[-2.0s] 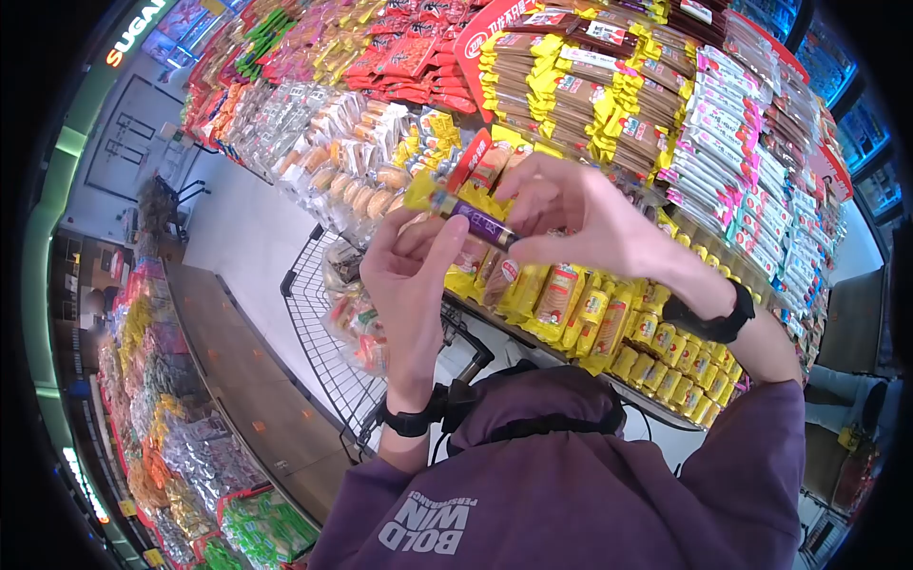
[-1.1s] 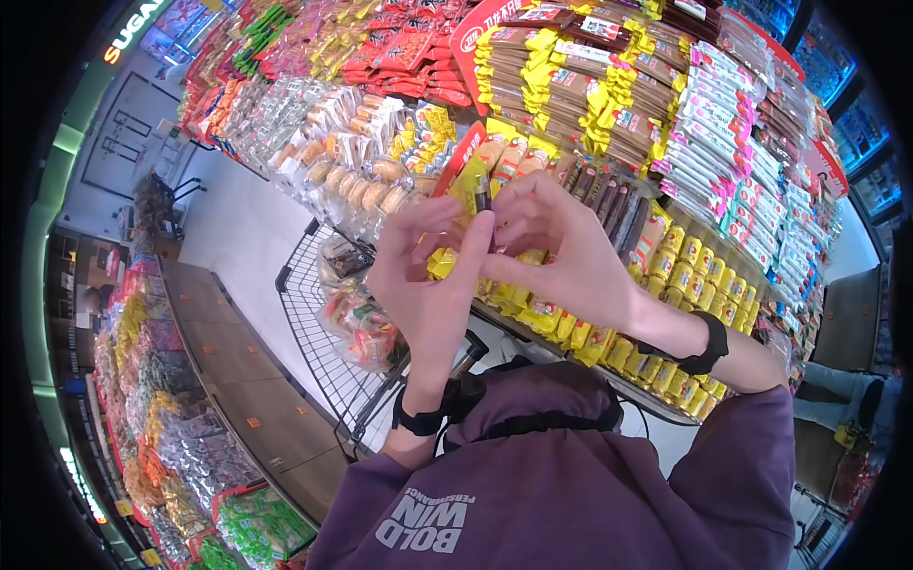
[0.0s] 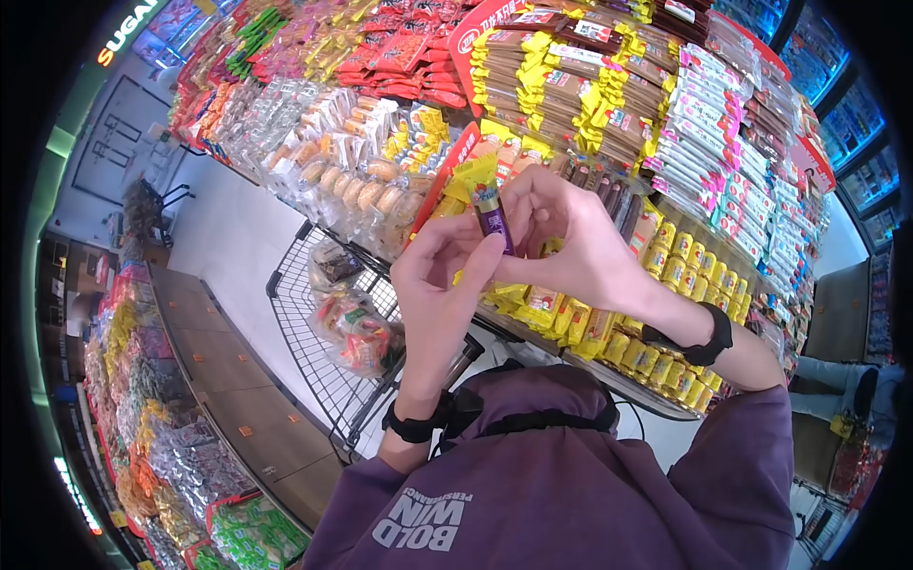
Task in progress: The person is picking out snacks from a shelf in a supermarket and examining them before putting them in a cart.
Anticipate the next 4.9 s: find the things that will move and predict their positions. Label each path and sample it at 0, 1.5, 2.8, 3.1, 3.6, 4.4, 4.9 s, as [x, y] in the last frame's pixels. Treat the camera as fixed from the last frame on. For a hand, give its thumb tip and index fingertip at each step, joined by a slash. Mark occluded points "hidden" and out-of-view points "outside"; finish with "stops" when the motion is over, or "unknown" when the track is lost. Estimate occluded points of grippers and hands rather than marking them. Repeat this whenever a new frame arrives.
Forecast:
purple snack stick with yellow wrapper ends: [491, 214] outside hidden hidden hidden hidden hidden
dark red square hawthorn pack: [532, 20] [532, 20] [532, 20] [532, 20] [530, 20] outside [618, 237]
left hand: [493, 243]/[483, 220] [490, 233]/[488, 227] [495, 227]/[496, 223] [491, 239]/[492, 234] [492, 264]/[492, 258] [510, 291]/[511, 281] [616, 260]/[601, 224]
right hand: [493, 264]/[506, 218] outside outside outside [542, 39]/[543, 19] outside [670, 271]/[669, 235]

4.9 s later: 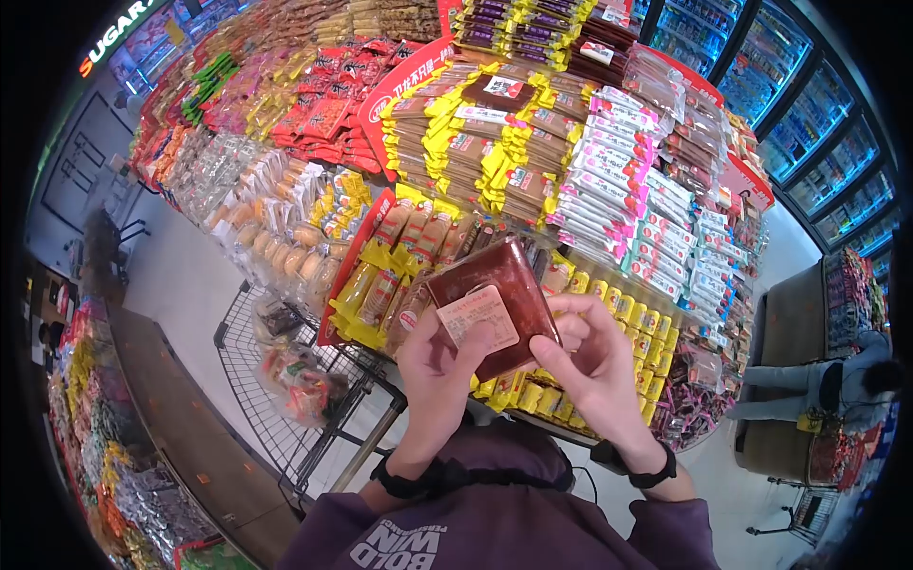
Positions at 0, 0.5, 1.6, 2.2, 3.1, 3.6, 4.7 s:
dark red square hawthorn pack: [492, 308] [503, 335] [572, 341] [511, 371] [532, 384] [517, 363] [540, 374]
left hand: [487, 330]/[476, 296] [507, 361]/[492, 334] [424, 355]/[505, 317] [428, 358]/[519, 306] [542, 410]/[556, 396] [515, 365]/[478, 325] [536, 390]/[556, 379]
right hand: [539, 337]/[541, 302] [545, 373]/[555, 336] [585, 367]/[574, 364] [553, 391]/[549, 385] [578, 380]/[581, 377] [573, 383]/[573, 356] [576, 391]/[585, 372]

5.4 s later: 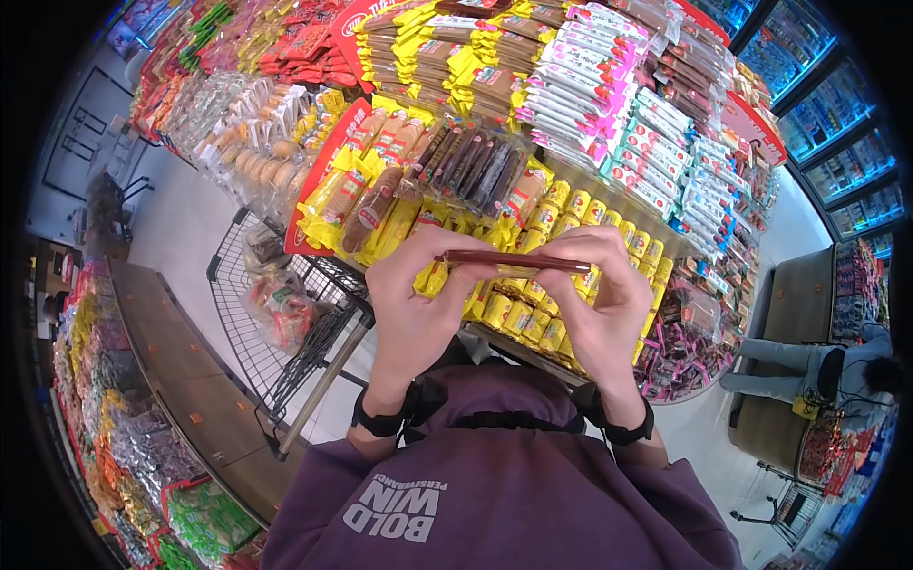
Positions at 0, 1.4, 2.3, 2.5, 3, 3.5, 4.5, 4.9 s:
dark red square hawthorn pack: [514, 262] [499, 282] [492, 281] [514, 239] [482, 261] [500, 288] [475, 275] [505, 311]
left hand: [483, 262]/[480, 250] [489, 286]/[475, 268] [490, 290]/[469, 261] [468, 272]/[440, 241] [447, 268]/[475, 268] [462, 295]/[483, 290] [478, 296]/[472, 260] [505, 327]/[488, 310]
right hand: [532, 276]/[545, 255] [522, 293]/[534, 274] [534, 291]/[541, 283] [546, 292]/[556, 290] [493, 335]/[520, 314] [536, 287]/[499, 308] [504, 321]/[525, 331] [509, 337]/[540, 299]

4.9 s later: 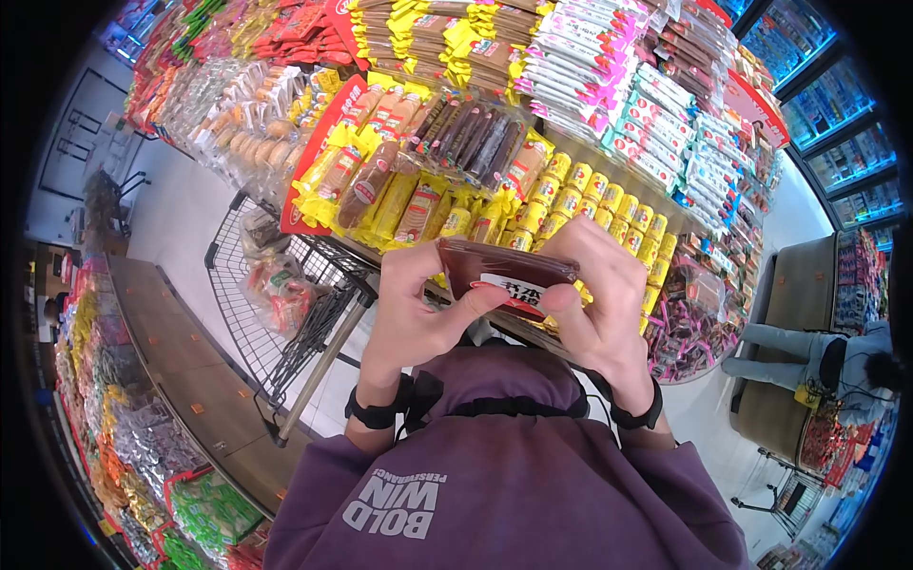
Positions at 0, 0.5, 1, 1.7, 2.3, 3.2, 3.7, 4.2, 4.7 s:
dark red square hawthorn pack: [506, 276] [496, 283] [495, 299] [498, 299] [494, 234] [480, 215] [503, 236] [498, 268] [485, 294]
left hand: [507, 294]/[488, 276] [493, 290]/[476, 264] [493, 294]/[485, 276] [491, 291]/[480, 275] [484, 263]/[486, 266] [445, 249]/[452, 316] [457, 263]/[480, 315] [465, 267]/[479, 309] [469, 268]/[482, 280]
right hand: [511, 302]/[544, 263] [497, 316]/[532, 275] [486, 333]/[513, 287] [475, 328]/[504, 282] [526, 225]/[515, 245] [528, 245]/[512, 310] [495, 284]/[478, 296] [508, 278]/[486, 285] [513, 265]/[500, 297]

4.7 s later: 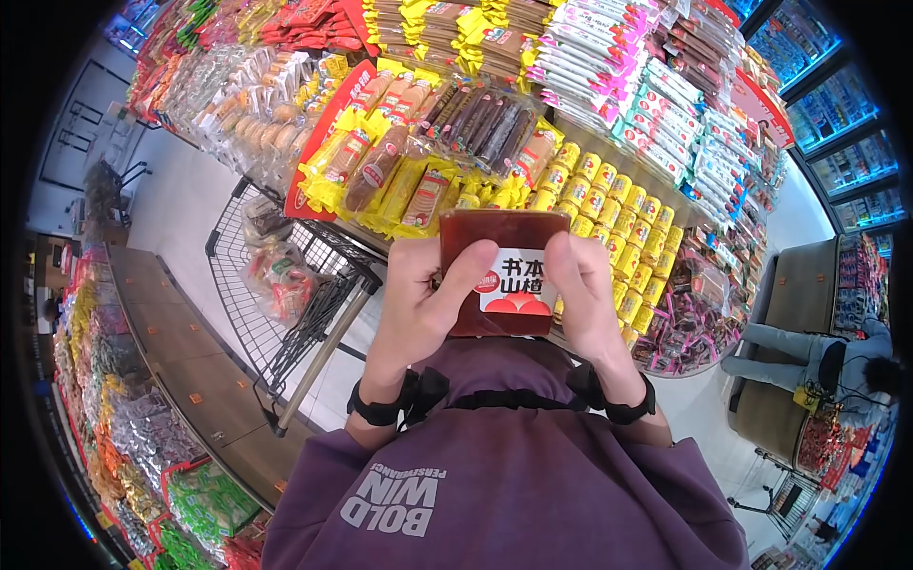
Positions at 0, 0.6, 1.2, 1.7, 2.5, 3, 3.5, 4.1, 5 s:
dark red square hawthorn pack: [501, 274] [480, 296] [472, 270] [475, 232] [509, 194] [483, 201] [565, 109] outside outside
left hand: [486, 246]/[497, 260] [487, 260]/[497, 252] [453, 219]/[472, 222] [495, 259]/[458, 164] [483, 233]/[456, 171] [490, 234]/[477, 204] [477, 223]/[482, 200] [421, 185]/[431, 183] [341, 159]/[349, 159]
right hand: [530, 244]/[515, 279] [531, 235]/[525, 286] [504, 274]/[509, 270] [504, 279]/[502, 258] [521, 245]/[529, 199] [496, 262]/[520, 168] [562, 208]/[573, 103] outside outside

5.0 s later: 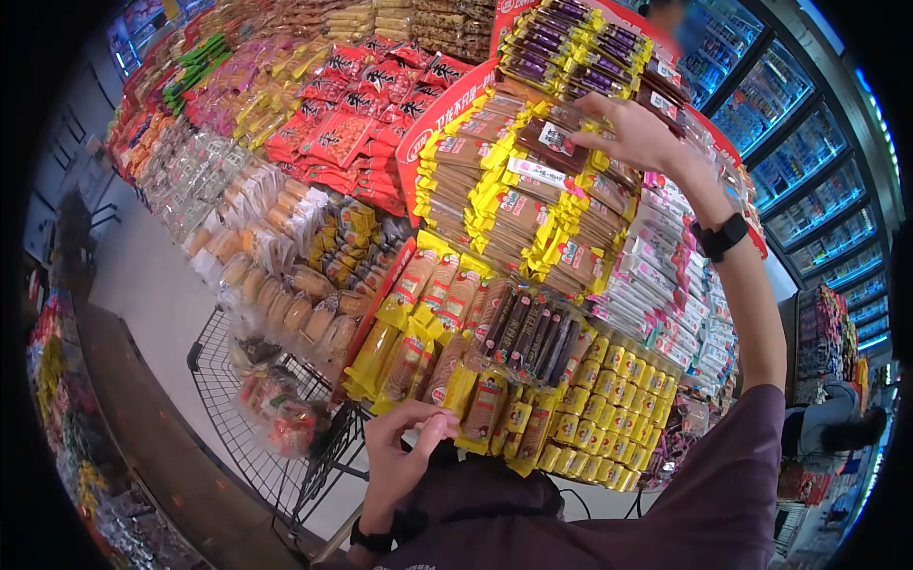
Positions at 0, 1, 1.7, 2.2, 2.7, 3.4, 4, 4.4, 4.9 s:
dark red square hawthorn pack: [553, 144] [464, 379] [436, 449] [432, 436] [442, 421] [441, 431] [428, 441] [425, 437] [438, 432]
left hand: [441, 418]/[447, 416] [421, 438]/[413, 414] [390, 455]/[398, 444] [413, 458]/[400, 432] [391, 438]/[385, 414] [418, 451]/[400, 437] [420, 459]/[408, 449] [401, 456]/[400, 439] [416, 457]/[406, 432]
right hand: [581, 134]/[589, 106] [449, 400]/[461, 366] [444, 476]/[449, 465] [471, 441]/[478, 416] [453, 454]/[457, 436] [452, 447]/[462, 435] [435, 456]/[441, 440] [432, 456]/[437, 442] [439, 443]/[448, 428]

